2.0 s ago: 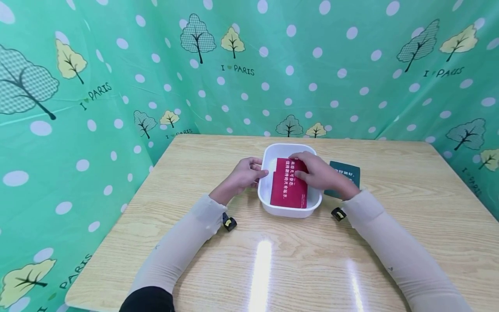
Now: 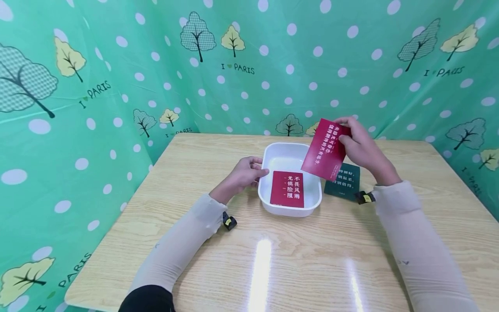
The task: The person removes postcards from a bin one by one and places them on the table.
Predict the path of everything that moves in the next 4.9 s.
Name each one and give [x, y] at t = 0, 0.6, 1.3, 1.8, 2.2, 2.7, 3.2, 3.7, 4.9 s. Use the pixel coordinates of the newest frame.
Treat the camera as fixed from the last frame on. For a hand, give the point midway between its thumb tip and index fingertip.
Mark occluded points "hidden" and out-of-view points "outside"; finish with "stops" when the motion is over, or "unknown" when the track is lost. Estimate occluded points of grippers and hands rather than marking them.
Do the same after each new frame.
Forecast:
red postcard with two lines of small white text: [327, 150] [344, 155] [347, 168] [344, 174] [344, 178] stops
right hand: [336, 127] [354, 129] [351, 145] [346, 160] [345, 164] [343, 167] [341, 168] [339, 164] [301, 154]

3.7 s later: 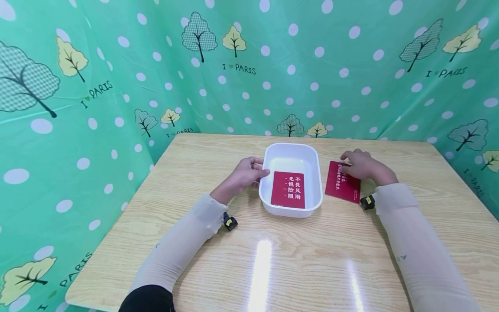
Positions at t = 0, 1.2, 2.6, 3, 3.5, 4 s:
right hand: [340, 165] [302, 155] [289, 182] [290, 185] [289, 182] [291, 180]

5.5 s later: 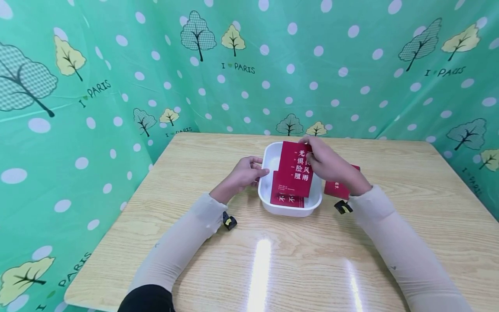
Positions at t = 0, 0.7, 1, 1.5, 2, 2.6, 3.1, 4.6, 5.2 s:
red postcard reading 不畏风雨 无惧险阻: [296, 169] [311, 153] [319, 149] [334, 147] [347, 154] [346, 167] [344, 175] [342, 180] [342, 179]
right hand: [301, 149] [322, 132] [332, 126] [351, 125] [359, 130] [353, 145] [348, 158] [341, 171] [335, 157]

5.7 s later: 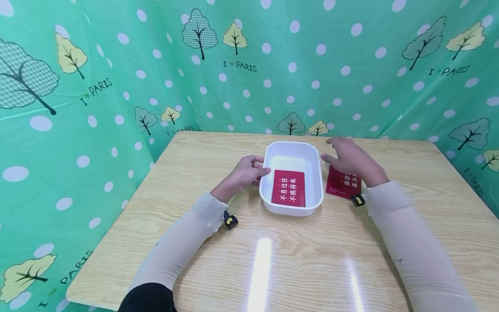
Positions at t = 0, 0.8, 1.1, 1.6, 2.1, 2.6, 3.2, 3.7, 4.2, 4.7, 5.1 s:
red postcard reading 不负过往 不惧将来: [288, 188] [288, 188] [288, 188] [288, 188] [288, 188] [289, 187] [289, 185] [289, 182] [290, 179] [291, 172] [296, 165]
right hand: [323, 149] [300, 158] [294, 163] [291, 174] [290, 180] [290, 179] [290, 178] [291, 174] [292, 165] [296, 153] [300, 145]

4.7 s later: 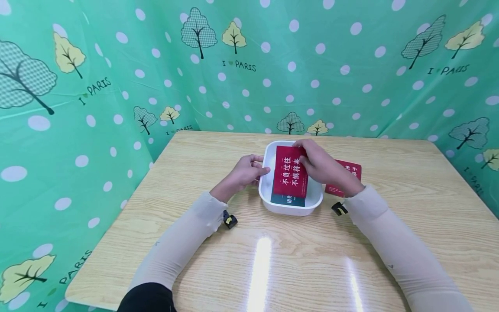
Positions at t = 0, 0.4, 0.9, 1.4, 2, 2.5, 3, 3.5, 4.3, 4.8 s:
red postcard reading 不负过往 不惧将来: [291, 172] [295, 165] [304, 154] [317, 146] [334, 144] [343, 150] [348, 159] [345, 168] [343, 176] [344, 178]
right hand: [295, 152] [300, 144] [312, 134] [329, 123] [347, 120] [357, 123] [358, 131] [351, 143] [346, 161] [346, 165]

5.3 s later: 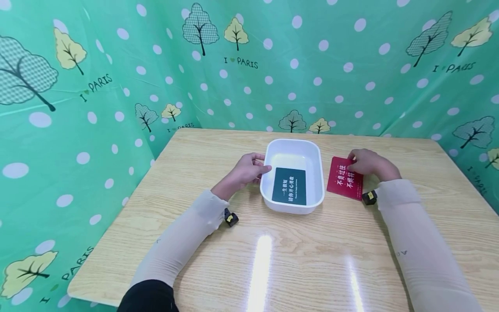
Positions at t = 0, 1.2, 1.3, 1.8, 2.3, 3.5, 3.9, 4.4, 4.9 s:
right hand: [348, 165] [334, 151] [330, 149] [313, 149] [298, 158] [290, 176] stops

